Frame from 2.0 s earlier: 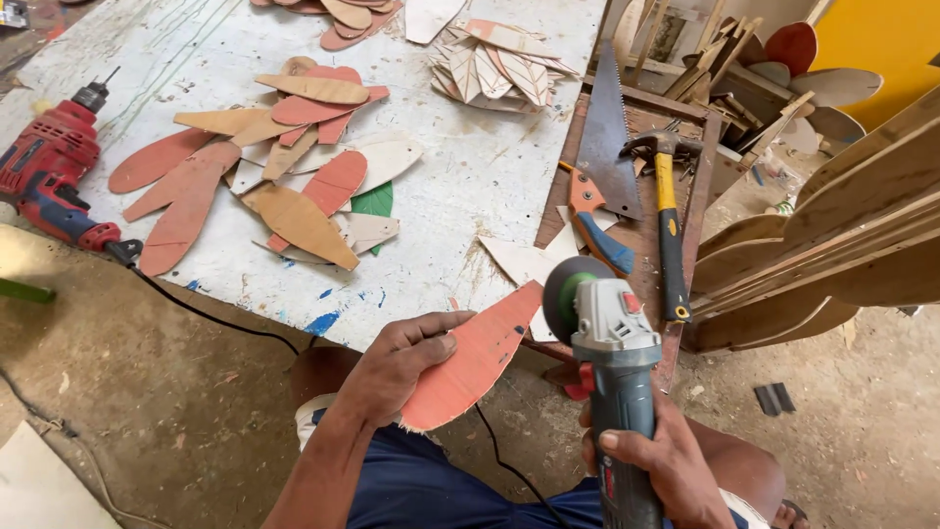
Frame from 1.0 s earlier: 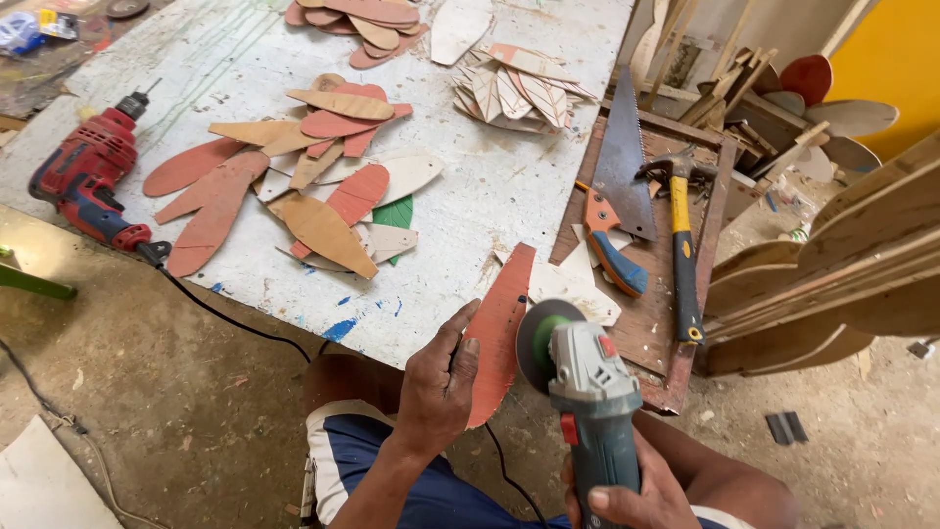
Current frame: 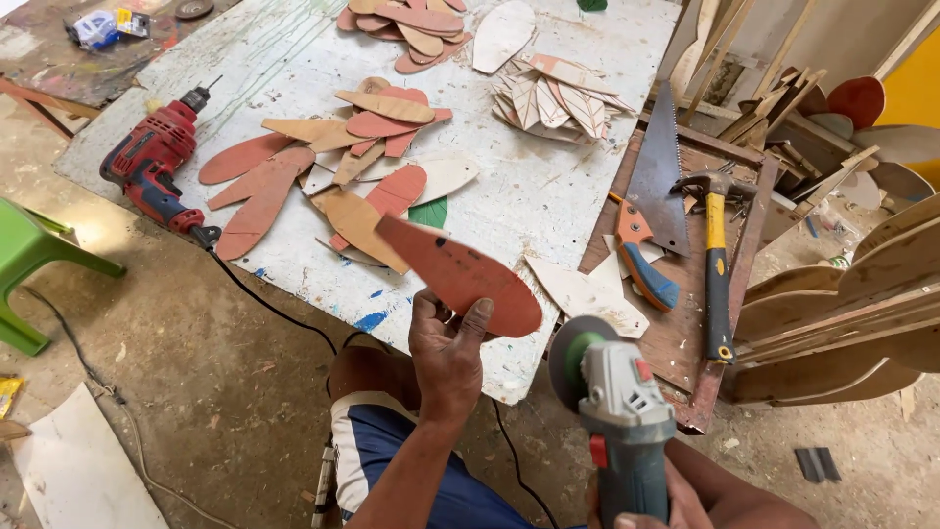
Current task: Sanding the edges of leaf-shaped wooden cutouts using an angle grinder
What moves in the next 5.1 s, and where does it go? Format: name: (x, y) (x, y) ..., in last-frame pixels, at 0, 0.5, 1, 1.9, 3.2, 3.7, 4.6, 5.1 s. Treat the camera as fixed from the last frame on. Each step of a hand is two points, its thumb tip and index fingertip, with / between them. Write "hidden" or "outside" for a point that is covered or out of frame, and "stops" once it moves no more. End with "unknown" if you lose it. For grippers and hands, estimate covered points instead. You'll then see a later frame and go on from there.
red and tan wooden leaf cutout with black marks: (463, 278) (452, 293) (461, 298) (478, 286) (503, 279) (527, 387) (502, 324) (485, 290)
left hand: (484, 303)/(456, 274) (473, 309)/(452, 280) (488, 313)/(472, 291) (492, 301)/(488, 283) (528, 328)/(526, 292) (524, 400)/(535, 389) (509, 346)/(521, 330) (490, 306)/(488, 280)
right hand: (618, 509)/(601, 444) (616, 502)/(590, 443) (631, 500)/(583, 443) (649, 504)/(590, 448) unknown

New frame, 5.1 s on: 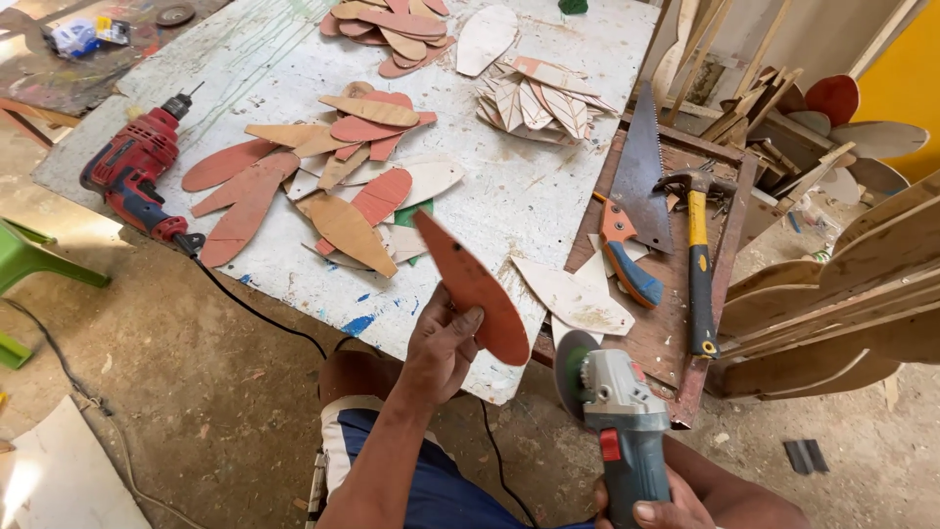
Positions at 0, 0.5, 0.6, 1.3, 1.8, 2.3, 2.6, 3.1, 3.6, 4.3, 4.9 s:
gray and blue angle grinder: (626, 422) (630, 423) (617, 428) (609, 416) (609, 414) (630, 410) (630, 408) (648, 400) (598, 419) (584, 417) (593, 407)
red and tan wooden leaf cutout with black marks: (474, 291) (500, 298) (509, 304) (501, 309) (506, 317) (484, 309) (478, 309) (456, 329) (475, 354) (487, 379) (477, 393)
left hand: (479, 307)/(477, 280) (488, 305)/(475, 267) (496, 312)/(487, 273) (487, 320)/(476, 277) (494, 325)/(497, 288) (468, 327)/(460, 314) (464, 332)/(455, 327) (439, 323)/(412, 315) (457, 287)/(462, 302) (475, 309)/(456, 287) (473, 318)/(495, 315)
right hand: (646, 505)/(607, 478) (628, 507)/(602, 463) (620, 510)/(590, 462) (614, 495)/(584, 430) (614, 493)/(590, 446) (630, 477)/(609, 444) (633, 479)/(610, 451) (644, 475)/(609, 465) (594, 506)/(566, 483) (583, 500)/(561, 438) (595, 488)/(571, 436)

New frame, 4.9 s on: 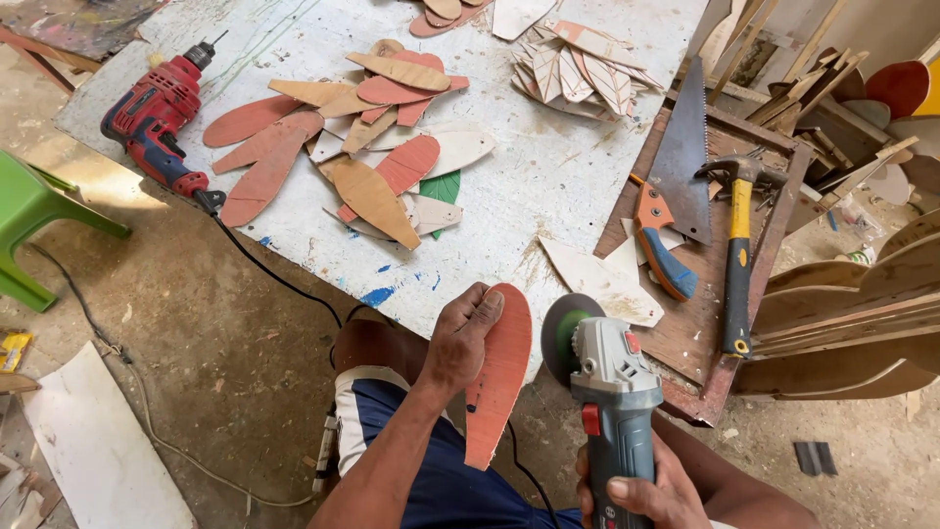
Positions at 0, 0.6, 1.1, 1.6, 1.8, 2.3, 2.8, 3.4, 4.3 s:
gray and blue angle grinder: (617, 400) (606, 404) (603, 406) (658, 393) (669, 395) (632, 399) (626, 393) (660, 390) (633, 370)
red and tan wooden leaf cutout with black marks: (496, 376) (493, 398) (471, 407) (502, 338) (512, 295) (515, 302) (490, 290) (466, 303) (532, 307)
left hand: (497, 299)/(520, 297) (509, 322)/(492, 349) (501, 339)/(482, 364) (506, 299)/(504, 277) (508, 304)/(508, 290) (500, 306)/(512, 296) (490, 305)/(502, 302) (490, 321)/(480, 264) (527, 283)/(523, 278)
right hand: (616, 483)/(590, 427) (606, 486)/(577, 420) (612, 493)/(581, 429) (646, 460)/(619, 441) (663, 475)/(627, 437) (634, 499)/(597, 423) (632, 486)/(596, 420) (649, 457)/(629, 417) (634, 454)/(601, 402)

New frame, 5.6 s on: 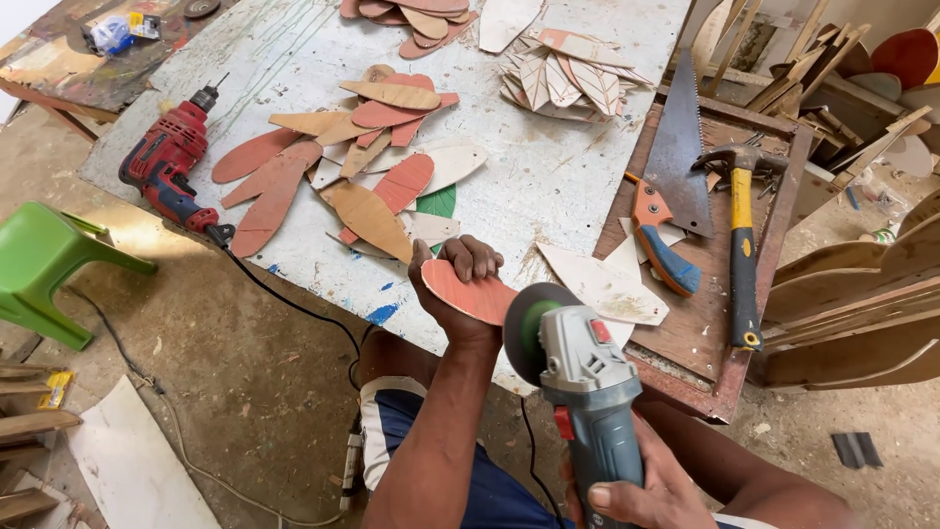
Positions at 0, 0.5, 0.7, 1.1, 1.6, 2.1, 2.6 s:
gray and blue angle grinder: (590, 397) (631, 388) (599, 393) (631, 389) (652, 394) (605, 392) (601, 381)
red and tan wooden leaf cutout with black marks: (482, 297) (465, 299) (474, 297) (456, 299) (466, 276) (464, 277) (467, 268)
left hand: (421, 245)/(461, 280) (389, 256)/(431, 285) (399, 257)/(449, 280) (378, 261)/(424, 283) (419, 251)/(424, 251) (415, 259)/(422, 248) (427, 258)/(427, 243)
right hand: (594, 488)/(571, 415) (620, 467)/(604, 404) (588, 480)/(572, 411) (615, 461)/(607, 405) (649, 464)/(624, 425) (610, 468)/(579, 419) (606, 459)/(576, 407)

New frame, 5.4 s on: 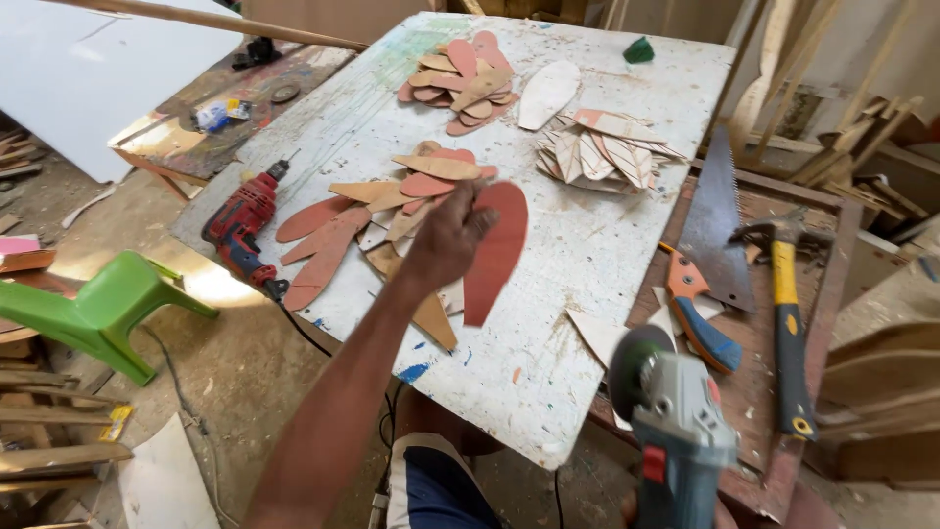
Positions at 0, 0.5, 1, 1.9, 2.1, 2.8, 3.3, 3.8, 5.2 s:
gray and blue angle grinder: hidden (627, 433) (632, 450) (650, 476) (659, 470) (637, 473) (629, 477) (654, 499) (656, 478)
red and tan wooden leaf cutout: (495, 253) (532, 376) (535, 372) (489, 337) (514, 357) (507, 357) (506, 357) (510, 371) (538, 476)
left hand: (501, 215)/(493, 190) (530, 347)/(536, 333) (514, 344)/(515, 355) (444, 319)/(444, 319) (477, 335)/(482, 333) (473, 346)/(473, 347) (478, 344)/(472, 334) (470, 331)/(472, 316) (555, 412)/(571, 396)

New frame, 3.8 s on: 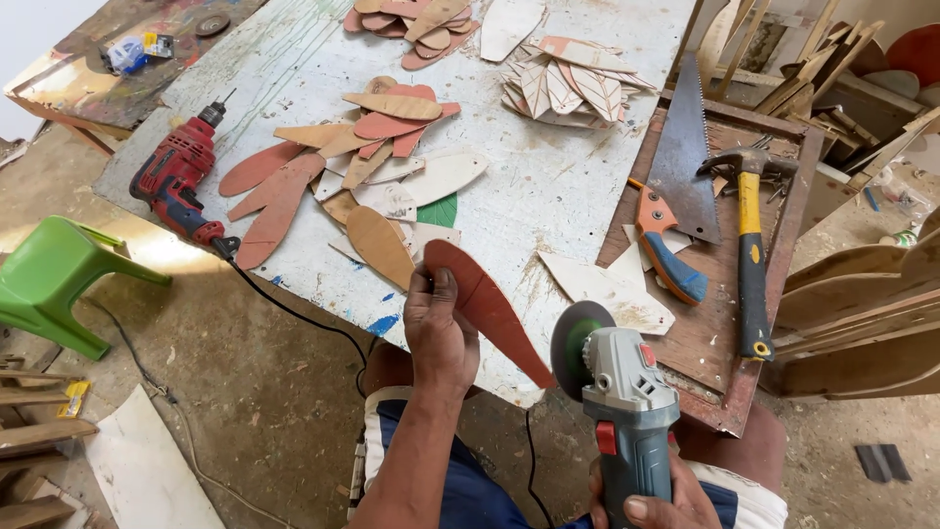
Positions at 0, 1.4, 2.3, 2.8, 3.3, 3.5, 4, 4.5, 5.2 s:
gray and blue angle grinder: (630, 417) (634, 397) (617, 430) (621, 437) (623, 425) (626, 420) (644, 388) (643, 415) (664, 415)
red and tan wooden leaf cutout: (488, 309) (521, 406) (499, 321) (504, 320) (511, 362) (508, 382) (483, 393) (456, 305) (463, 272)
left hand: (444, 271)/(445, 255) (534, 345)/(549, 329) (469, 261)/(475, 244) (474, 258)/(486, 254) (502, 291)/(516, 279) (511, 309)/(527, 303) (478, 332)/(506, 314) (377, 260)/(447, 271) (445, 248)/(430, 229)
right hand: (631, 496)/(600, 436) (635, 477)/(603, 428) (613, 512)/(591, 457) (620, 522)/(602, 458) (621, 506)/(594, 445) (628, 501)/(602, 440) (644, 469)/(617, 417) (633, 500)/(615, 448) (656, 479)/(625, 453)

